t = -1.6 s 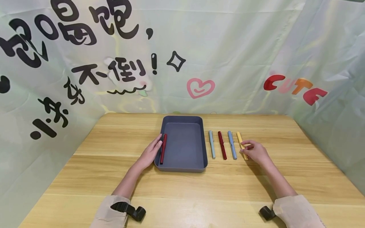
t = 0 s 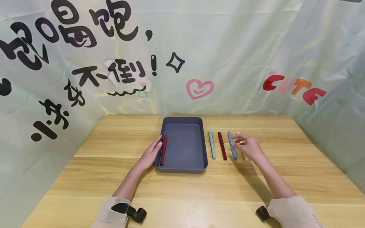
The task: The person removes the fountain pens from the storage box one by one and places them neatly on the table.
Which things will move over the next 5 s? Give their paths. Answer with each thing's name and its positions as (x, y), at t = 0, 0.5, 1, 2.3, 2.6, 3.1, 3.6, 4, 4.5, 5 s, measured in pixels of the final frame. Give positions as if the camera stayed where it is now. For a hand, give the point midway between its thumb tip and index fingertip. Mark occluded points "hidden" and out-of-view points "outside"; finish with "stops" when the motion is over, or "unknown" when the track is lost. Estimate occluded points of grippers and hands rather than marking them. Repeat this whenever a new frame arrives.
dark red fountain pen: (164, 150) (164, 150) (164, 150) (164, 150) (163, 149) (164, 150) (166, 150) (169, 149) (170, 148) (171, 148)
right hand: (236, 142) (218, 141) (198, 142) (165, 149) (164, 151) (164, 153) (165, 156) (168, 155) (170, 153) (172, 152)

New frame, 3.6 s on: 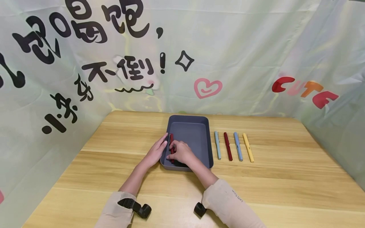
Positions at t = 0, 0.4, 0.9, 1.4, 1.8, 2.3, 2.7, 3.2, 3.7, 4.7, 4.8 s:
dark red fountain pen: (172, 148) (174, 148) (176, 147) (177, 146) (177, 146) (177, 146) (177, 145) (179, 145) (183, 143) (190, 140) (191, 140)
right hand: (171, 154) (174, 153) (176, 151) (178, 150) (178, 152) (178, 152) (178, 151) (180, 151) (183, 149) (192, 147) (193, 147)

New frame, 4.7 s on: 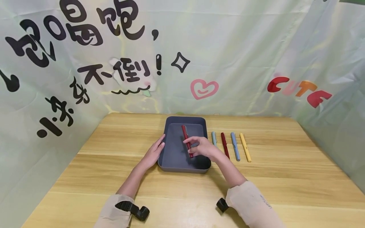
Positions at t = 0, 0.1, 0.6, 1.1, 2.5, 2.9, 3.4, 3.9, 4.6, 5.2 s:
dark red fountain pen: (188, 141) (188, 141) (194, 140) (201, 138) (221, 136) (225, 136) (235, 139) (245, 140) (251, 142) (255, 144)
right hand: (189, 148) (190, 147) (196, 147) (203, 146) (223, 142) (228, 142) (237, 144) (247, 145) (253, 146) (258, 147)

